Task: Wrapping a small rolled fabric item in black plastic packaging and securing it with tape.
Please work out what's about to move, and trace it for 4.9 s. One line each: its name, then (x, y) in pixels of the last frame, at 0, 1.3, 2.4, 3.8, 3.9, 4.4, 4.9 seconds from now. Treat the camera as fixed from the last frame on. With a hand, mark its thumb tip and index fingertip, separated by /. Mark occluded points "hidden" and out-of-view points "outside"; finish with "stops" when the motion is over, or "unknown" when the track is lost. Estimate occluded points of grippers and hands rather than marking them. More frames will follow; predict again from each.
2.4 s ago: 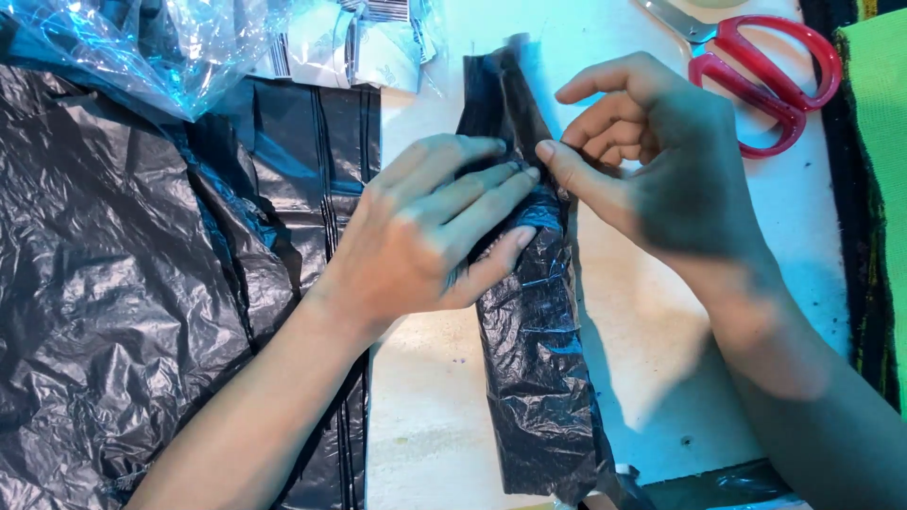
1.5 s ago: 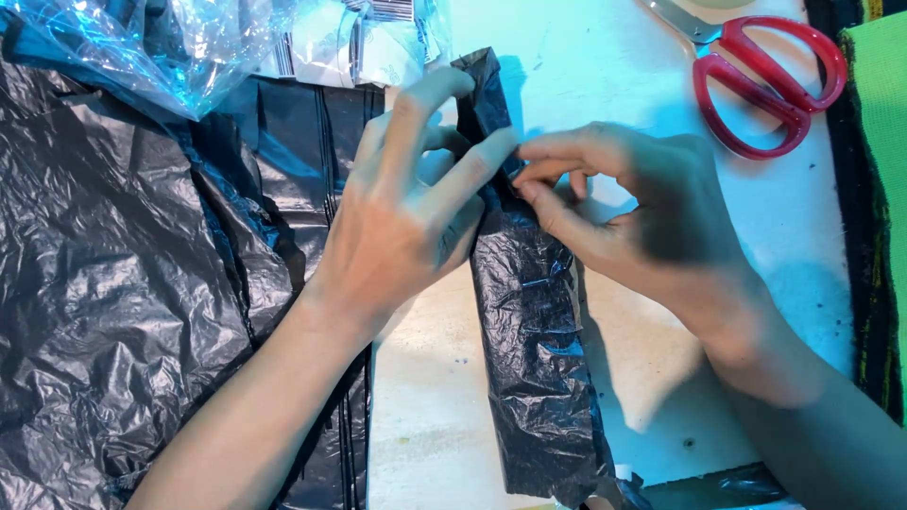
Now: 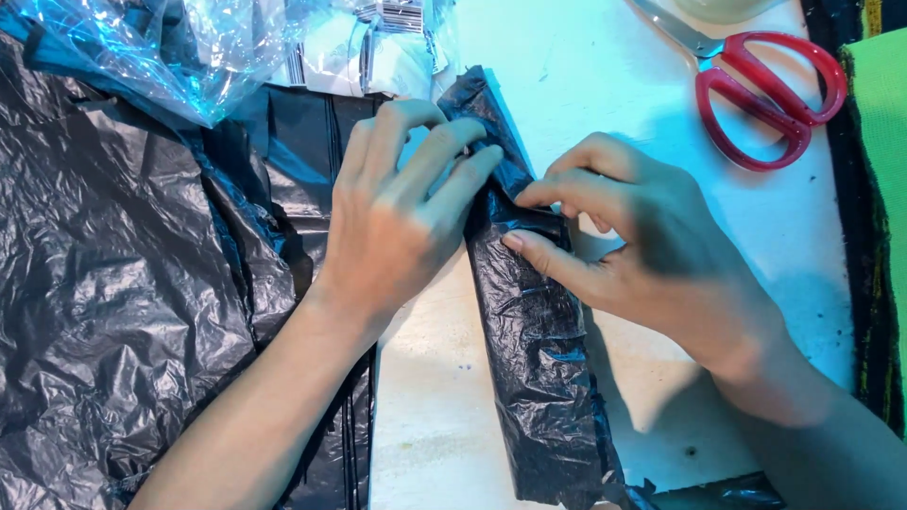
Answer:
black plastic-wrapped package: (531, 295) (531, 311) (545, 305) (549, 315) (550, 315) (549, 316) (540, 256)
left hand: (485, 161)/(490, 147) (480, 175)/(439, 62) (578, 343)/(543, 287) (574, 369)/(490, 336) (574, 368)/(485, 338) (564, 392)/(483, 299) (535, 245)/(520, 156)
right hand: (511, 248)/(518, 196) (541, 242)/(507, 223) (598, 175)/(575, 186) (580, 205)/(595, 191) (568, 232)/(579, 182) (563, 265)/(581, 199) (560, 205)/(627, 104)

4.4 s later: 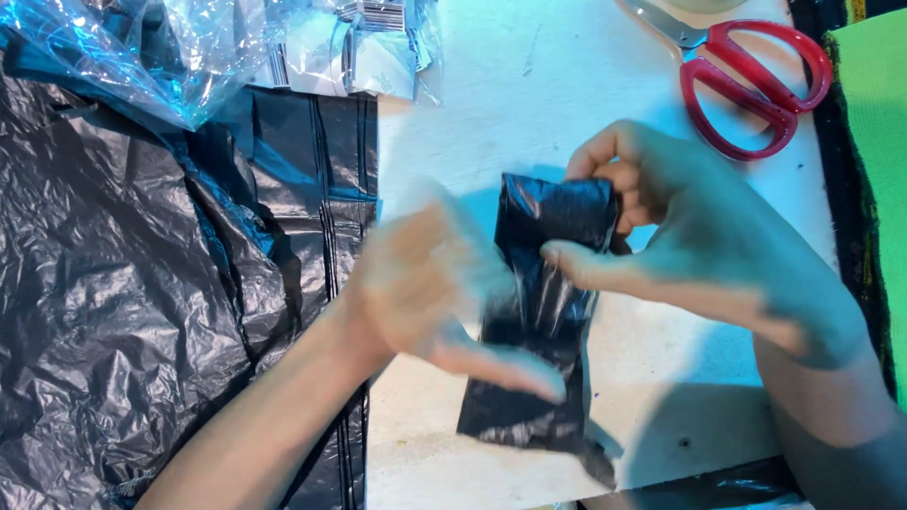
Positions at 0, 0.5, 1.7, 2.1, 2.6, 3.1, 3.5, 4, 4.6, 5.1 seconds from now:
black plastic-wrapped package: (541, 309) (525, 250) (499, 191) (490, 195) (495, 186) (503, 206) (511, 228) (528, 214) (543, 225) (534, 212)
left hand: (554, 384)/(473, 293) (524, 238)/(506, 149) (476, 213)/(473, 185) (476, 207)/(452, 198) (488, 210)/(466, 122) (487, 194)/(461, 101) (476, 175)/(450, 85) (502, 212)/(450, 105) (510, 192)/(470, 137) (507, 194)/(478, 137)
right hand: (554, 258)/(571, 192) (549, 198)/(612, 94) (522, 269)/(505, 180) (506, 265)/(515, 174) (515, 247)/(545, 132) (511, 230)/(534, 201) (533, 201)/(567, 244) (573, 170)/(567, 142) (569, 151)/(554, 138) (558, 162)/(567, 154)

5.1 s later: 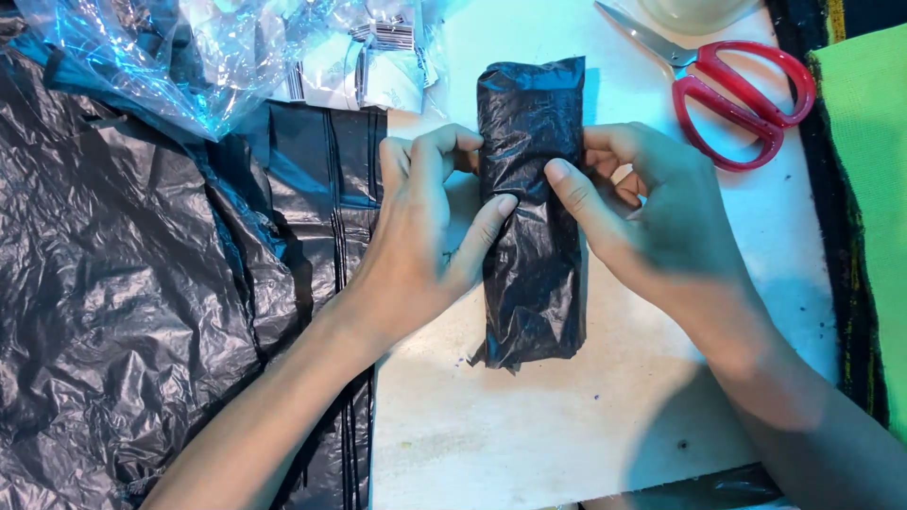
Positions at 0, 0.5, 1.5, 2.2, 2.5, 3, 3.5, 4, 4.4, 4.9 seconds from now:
roll of clear packing tape: (696, 10) (696, 10) (495, 141) (492, 193) (490, 215) (484, 221) (484, 222) (481, 217) stops
left hand: (507, 200)/(480, 147) (503, 192)/(473, 143) (495, 243)/(506, 218) (548, 290)/(486, 252) (536, 294)/(501, 278) (530, 295)/(503, 281) (532, 309)/(501, 284) (535, 293)/(500, 278) (533, 306)/(504, 281) (538, 295)/(499, 278)
right hand: (555, 170)/(563, 163) (583, 119)/(623, 123) (570, 212)/(618, 131) (566, 227)/(575, 177) (567, 265)/(548, 205) (577, 258)/(555, 223) (601, 248)/(559, 228) (598, 256)/(561, 225) (578, 261)/(562, 233) (570, 260)/(556, 222)

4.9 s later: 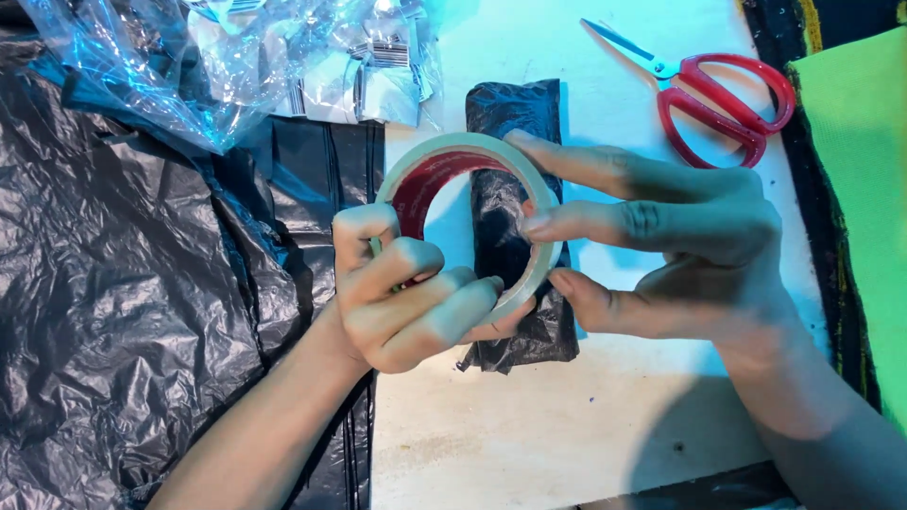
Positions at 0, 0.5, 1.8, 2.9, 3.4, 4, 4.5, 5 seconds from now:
roll of clear packing tape: (468, 225) (468, 231) (446, 152) (452, 176) (469, 182) (440, 165) (442, 172) (446, 172)
left hand: (527, 301)/(489, 286) (515, 309)/(491, 290) (502, 250)/(455, 209) (481, 260)/(491, 229) (502, 270)/(500, 233) (492, 246)/(480, 206) (492, 255)/(485, 211) (492, 259)/(489, 215)
right hand: (556, 267)/(540, 232) (555, 271)/(540, 244) (529, 246)/(537, 184) (563, 192)/(569, 194) (567, 190)/(582, 200) (540, 188)/(543, 176) (541, 204)/(549, 186) (557, 184)/(558, 182)

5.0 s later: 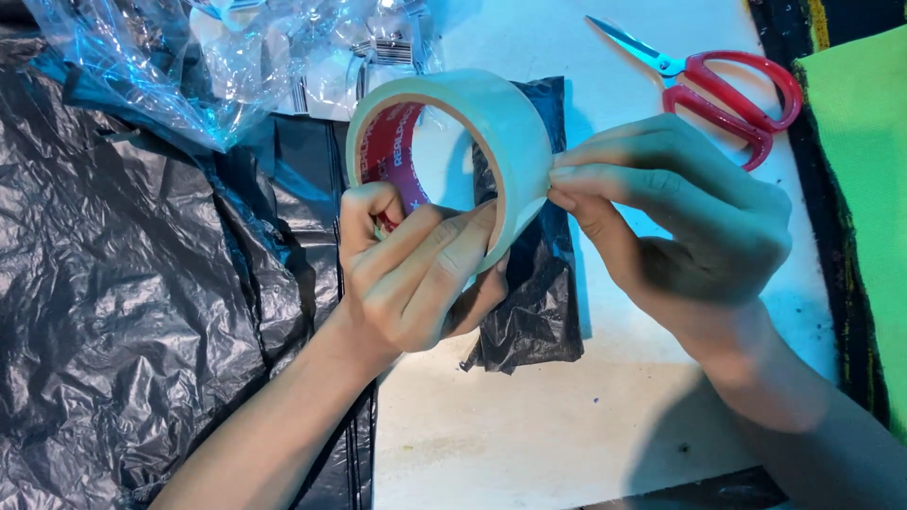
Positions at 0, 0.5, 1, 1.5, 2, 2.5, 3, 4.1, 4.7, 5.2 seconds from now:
roll of clear packing tape: (449, 170) (455, 178) (463, 187) (437, 161) (443, 174) (456, 178) (437, 162) (456, 170) (451, 175) (370, 108)
left hand: (495, 257)/(492, 213) (507, 273)/(499, 222) (507, 269)/(501, 228) (496, 246)/(479, 204) (507, 279)/(493, 217) (511, 272)/(498, 218) (499, 252)/(482, 203) (496, 251)/(491, 214) (498, 246)/(489, 206) (440, 198)/(430, 150)
right hand: (561, 182)/(562, 180) (559, 180)/(576, 193) (564, 190)/(572, 200) (548, 188)/(556, 144) (552, 185)/(565, 183) (571, 201)/(573, 190) (534, 201)/(545, 146) (564, 191)/(560, 187) (535, 202)/(558, 191) (613, 139)/(603, 150)

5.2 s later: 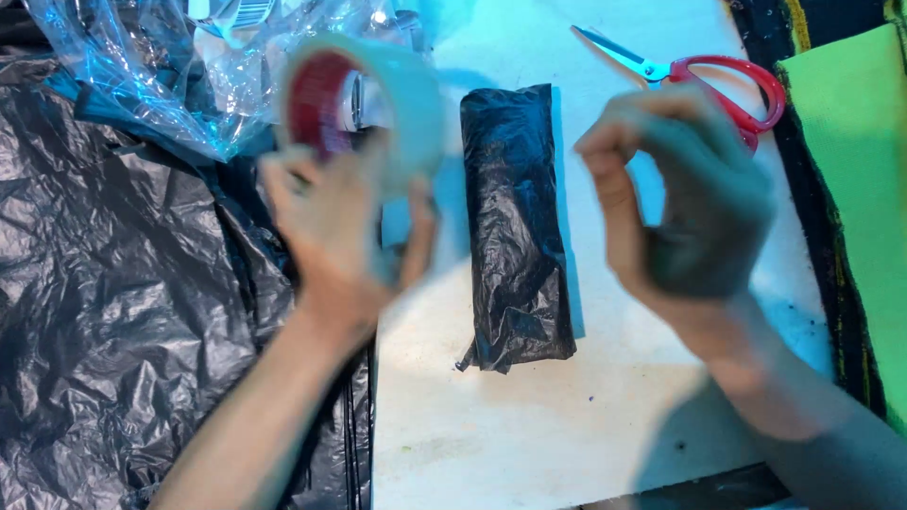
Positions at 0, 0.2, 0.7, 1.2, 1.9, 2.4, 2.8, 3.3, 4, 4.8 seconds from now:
roll of clear packing tape: (361, 116) (362, 127) (426, 170) (414, 149) (420, 170) (426, 188) (423, 187) (428, 191) (393, 188) (399, 192)
red-handled scissors: (685, 88) (685, 88) (685, 88) (685, 88) (685, 88) (685, 88) (685, 88) (685, 88) (685, 97) (560, 195)
left hand: (430, 200)/(420, 154) (413, 201)/(411, 166) (494, 267)/(479, 204) (472, 224)/(462, 176) (479, 217)/(442, 180) (502, 240)/(458, 201) (501, 229)/(460, 179) (492, 219)/(479, 187) (386, 153)/(392, 148) (373, 150)/(386, 142)
right hand: (595, 140)/(586, 150) (586, 159)/(596, 121) (522, 192)/(542, 188) (528, 203)/(525, 192) (506, 199)/(537, 190) (501, 207)/(506, 169) (509, 218)/(512, 200) (523, 211)/(515, 203) (690, 143)/(709, 66) (555, 293)/(565, 142)

